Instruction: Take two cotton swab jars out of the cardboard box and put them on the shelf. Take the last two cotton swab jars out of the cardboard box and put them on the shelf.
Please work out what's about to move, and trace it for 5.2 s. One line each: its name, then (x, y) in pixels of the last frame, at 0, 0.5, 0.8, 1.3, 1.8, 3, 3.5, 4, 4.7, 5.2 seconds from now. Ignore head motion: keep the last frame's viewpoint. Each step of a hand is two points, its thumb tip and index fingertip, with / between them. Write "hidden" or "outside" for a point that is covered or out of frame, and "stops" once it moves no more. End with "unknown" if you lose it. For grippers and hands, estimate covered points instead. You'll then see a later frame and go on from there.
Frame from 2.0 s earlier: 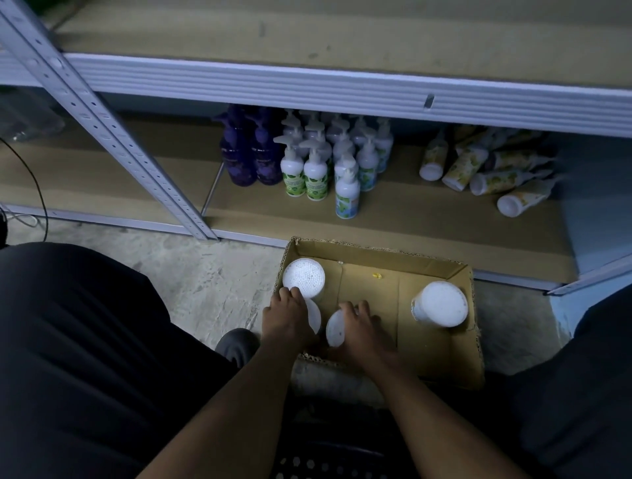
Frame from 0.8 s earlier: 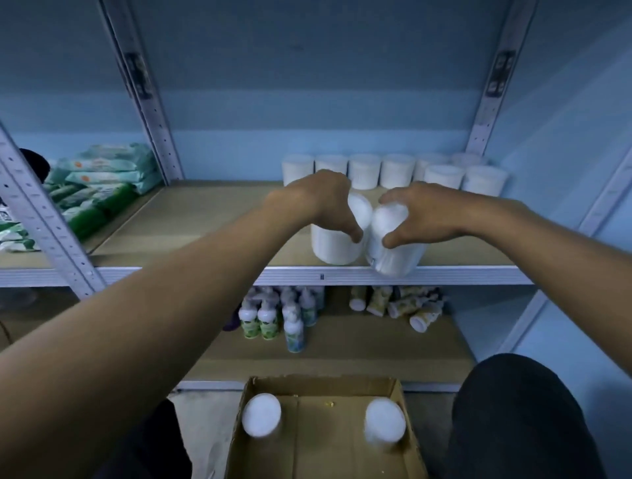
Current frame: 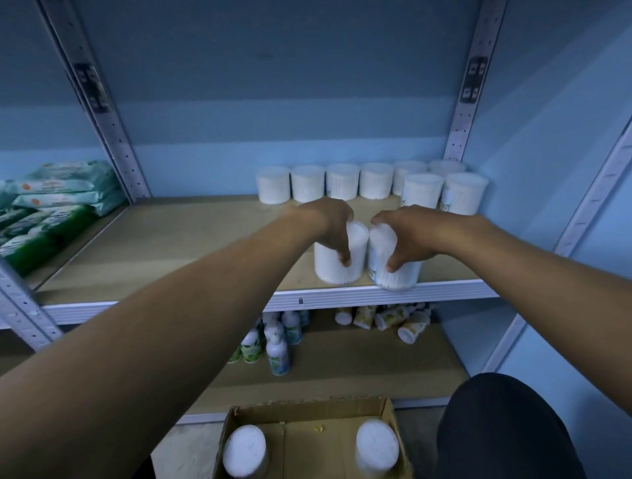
white cotton swab jar: (340, 254) (343, 242) (346, 231) (347, 216) (348, 207) (350, 199) (348, 193) stops
white cotton swab jar: (394, 257) (392, 239) (390, 228) (386, 214) (385, 205) (383, 197) (387, 195) stops
left hand: (354, 261)/(346, 219) (354, 246)/(347, 210) (358, 231)/(353, 193) (359, 211)/(353, 182) (360, 203)/(351, 182) (350, 210)/(345, 179) (339, 270)/(336, 236) (329, 359)/(328, 304) (278, 469)/(277, 407) outside/(258, 419)
right hand: (385, 272)/(374, 218) (385, 248)/(377, 201) (399, 241)/(381, 191) (393, 226)/(377, 181) (392, 219)/(378, 180) (379, 219)/(377, 174) (365, 285)/(369, 240) (362, 359)/(366, 302) (357, 464)/(354, 397) (372, 474)/(354, 418)

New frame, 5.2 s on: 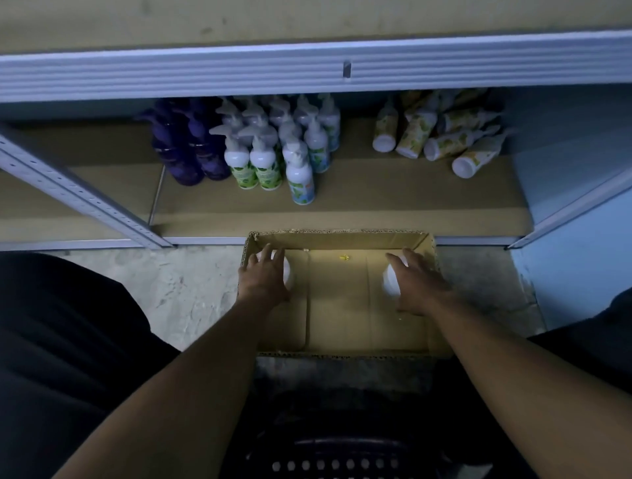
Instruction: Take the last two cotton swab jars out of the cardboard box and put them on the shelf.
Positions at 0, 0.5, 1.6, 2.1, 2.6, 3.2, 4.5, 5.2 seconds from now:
white cotton swab jar: (280, 274) (279, 273) (329, 199) (300, 20) outside outside outside outside
white cotton swab jar: (397, 278) (396, 279) (384, 195) outside outside outside outside outside
left hand: (288, 299)/(281, 246) (278, 287)/(280, 244) (336, 227)/(324, 163) (376, 12)/outside outside outside outside outside
right hand: (402, 301)/(389, 251) (405, 299)/(392, 251) (390, 225)/(374, 139) (427, 15)/outside outside outside outside outside

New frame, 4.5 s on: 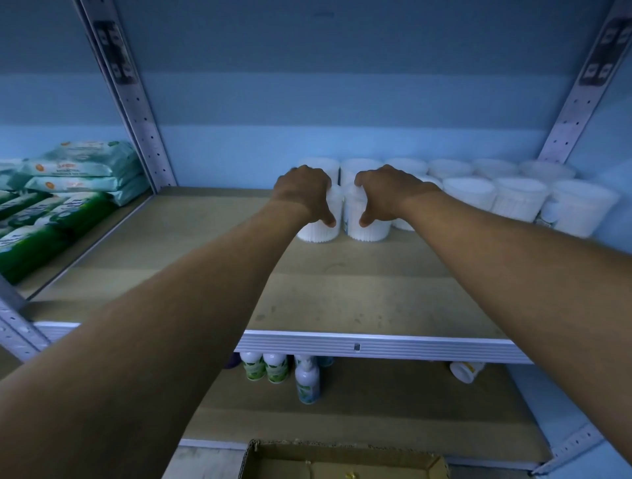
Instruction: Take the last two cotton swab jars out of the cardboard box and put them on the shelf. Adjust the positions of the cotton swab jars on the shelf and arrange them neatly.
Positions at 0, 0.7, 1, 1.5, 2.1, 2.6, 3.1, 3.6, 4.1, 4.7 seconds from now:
white cotton swab jar: (319, 214) (321, 203) (322, 201) (329, 195) stops
white cotton swab jar: (367, 212) (365, 203) (366, 200) (394, 195) stops
white cotton swab jar: (519, 200) (519, 200) (519, 200) (519, 200) (519, 200) (520, 202) (513, 206) (516, 209) (529, 221) (557, 246)
white cotton swab jar: (579, 207) (579, 207) (579, 207) (579, 207) (579, 207) (570, 209) (566, 212) (574, 219) (592, 233) (630, 261)
left hand: (336, 220)/(324, 187) (335, 210)/(323, 181) (335, 209)/(324, 183) (402, 216)/(392, 175) (507, 235)/(492, 194) (534, 225)/(520, 189) (535, 218)/(537, 178) (537, 216)/(534, 183) (560, 226)/(552, 194) (594, 250)/(576, 217)
right hand: (361, 226)/(361, 191) (359, 214)/(360, 182) (357, 216)/(361, 180) (437, 229)/(433, 182) (537, 234)/(540, 183) (560, 226)/(565, 176) (559, 228)/(556, 181) (572, 235)/(564, 183) (599, 256)/(581, 191) outside/(609, 213)

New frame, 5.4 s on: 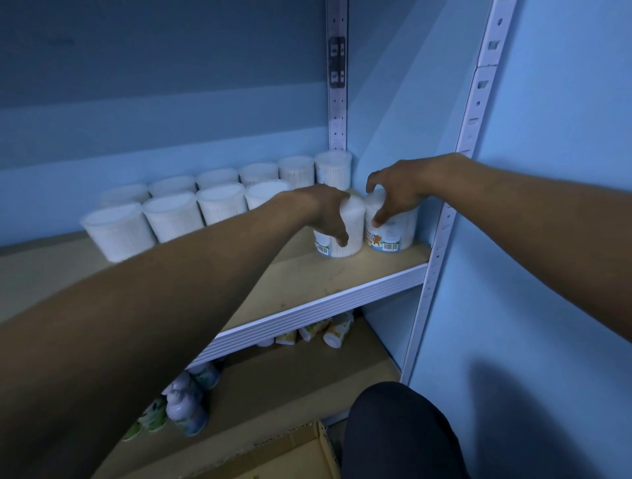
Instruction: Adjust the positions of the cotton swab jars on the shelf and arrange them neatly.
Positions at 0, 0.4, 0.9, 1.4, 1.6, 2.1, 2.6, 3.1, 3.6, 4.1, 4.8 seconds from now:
white cotton swab jar: (339, 226) (340, 239) (341, 242) (342, 247) stops
white cotton swab jar: (390, 221) (394, 229) (396, 233) (398, 236) (397, 235) (398, 236) (399, 237) (399, 237) (398, 237) (398, 237) (376, 251)
left hand: (347, 239)/(344, 192) (362, 245)/(343, 201) (359, 248)/(334, 210) (364, 251)/(337, 212) (365, 249)/(336, 215) (377, 246)/(333, 220) (371, 253)/(336, 220) (362, 252)/(339, 218) (378, 246)/(337, 220) (374, 248)/(337, 222) (236, 210)/(217, 189)
right hand: (371, 227)/(368, 190) (402, 234)/(365, 199) (387, 238)/(368, 203) (393, 239)/(368, 205) (400, 239)/(367, 205) (398, 240)/(370, 208) (396, 240)/(369, 209) (397, 240)/(370, 209) (398, 241)/(370, 209) (397, 240)/(370, 208) (294, 201)/(289, 174)

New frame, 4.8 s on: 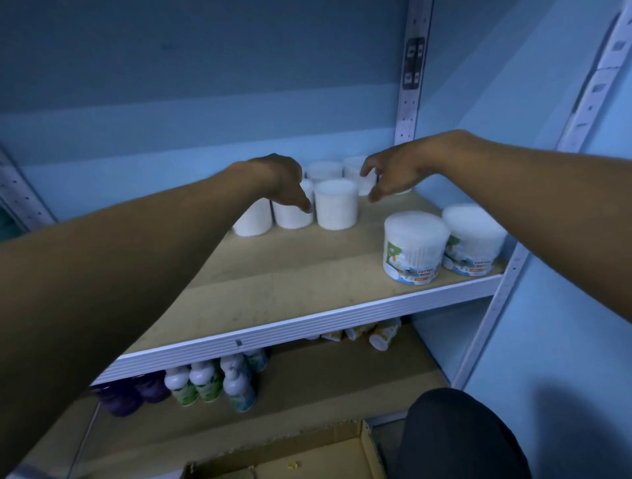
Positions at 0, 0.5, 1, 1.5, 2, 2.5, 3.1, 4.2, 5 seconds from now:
white cotton swab jar: (293, 205) (293, 205) (289, 203) (290, 203) (292, 203) (292, 218) (270, 252) (275, 263) (278, 265)
white cotton swab jar: (337, 203) (337, 203) (340, 205) (337, 214) (339, 214) (344, 223) (335, 247) (340, 252) (340, 254)
left hand: (312, 205)/(294, 184) (293, 205)/(284, 171) (309, 204)/(301, 176) (303, 198)/(303, 181) (307, 203)/(305, 174) (310, 217)/(311, 187) (284, 259)/(286, 216) (298, 257)/(288, 213) (314, 255)/(275, 224)
right hand: (367, 200)/(362, 174) (320, 200)/(326, 169) (317, 204)/(320, 172) (315, 212)/(316, 182) (319, 215)/(319, 183) (323, 226)/(320, 192) (330, 260)/(306, 218) (330, 259)/(311, 210) (323, 255)/(319, 216)

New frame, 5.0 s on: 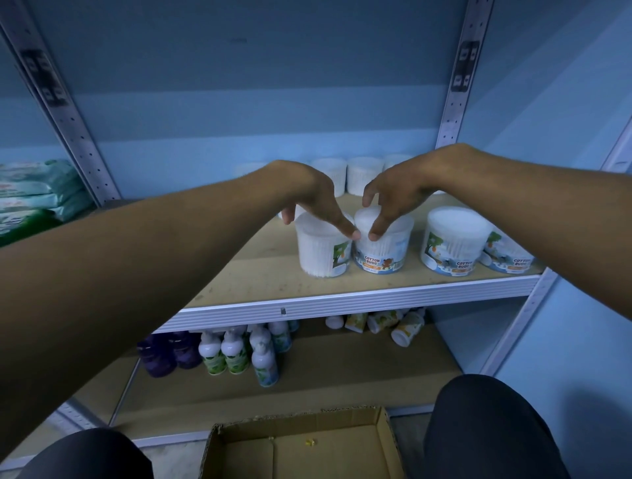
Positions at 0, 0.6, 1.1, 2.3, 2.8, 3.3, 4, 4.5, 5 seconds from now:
white cotton swab jar: (325, 244) (331, 246) (340, 247) stops
white cotton swab jar: (381, 241) (389, 242) (399, 244) (394, 251) stops
white cotton swab jar: (241, 184) (241, 184) (241, 184) (241, 184) (241, 184) (251, 202) (248, 208) (236, 227) (227, 245)
white cotton swab jar: (295, 204) (295, 204) (295, 204) (295, 204) (295, 204) (291, 197) (291, 204) (283, 220) (278, 236)
left hand: (361, 237)/(322, 208) (360, 245)/(328, 222) (357, 248)/(341, 225) (325, 223)/(307, 213) (258, 206)/(253, 174) (265, 200)/(260, 173) (264, 207)/(259, 180) (242, 228)/(244, 192) (213, 252)/(224, 206)
right hand: (369, 238)/(364, 204) (381, 244)/(365, 209) (391, 247)/(375, 213) (363, 214)/(353, 198) (301, 205)/(301, 175) (276, 199)/(279, 170) (274, 205)/(272, 177) (263, 219)/(259, 192) (267, 237)/(257, 200)

